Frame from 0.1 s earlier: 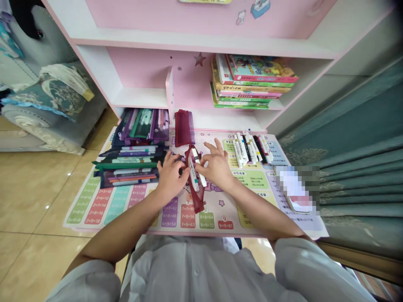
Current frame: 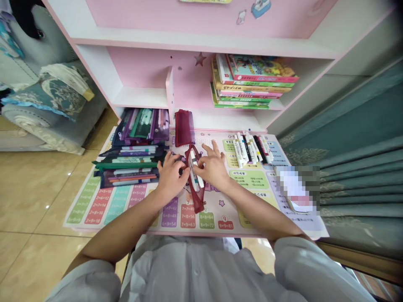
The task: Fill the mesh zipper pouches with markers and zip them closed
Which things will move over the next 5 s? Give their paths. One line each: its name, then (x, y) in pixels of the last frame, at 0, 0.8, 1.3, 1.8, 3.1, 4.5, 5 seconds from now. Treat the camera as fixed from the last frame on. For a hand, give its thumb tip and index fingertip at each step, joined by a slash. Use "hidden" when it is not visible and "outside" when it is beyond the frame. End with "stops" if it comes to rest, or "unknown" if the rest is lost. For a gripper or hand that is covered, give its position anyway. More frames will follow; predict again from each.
white marker: (238, 153) (238, 153) (238, 153) (232, 148) (195, 174) stops
right hand: (194, 167)/(199, 172) (200, 160)/(202, 164) (236, 147)/(239, 145) (233, 149)/(236, 148) (192, 168)/(196, 172) (235, 147)/(238, 144) (237, 147)/(240, 145)

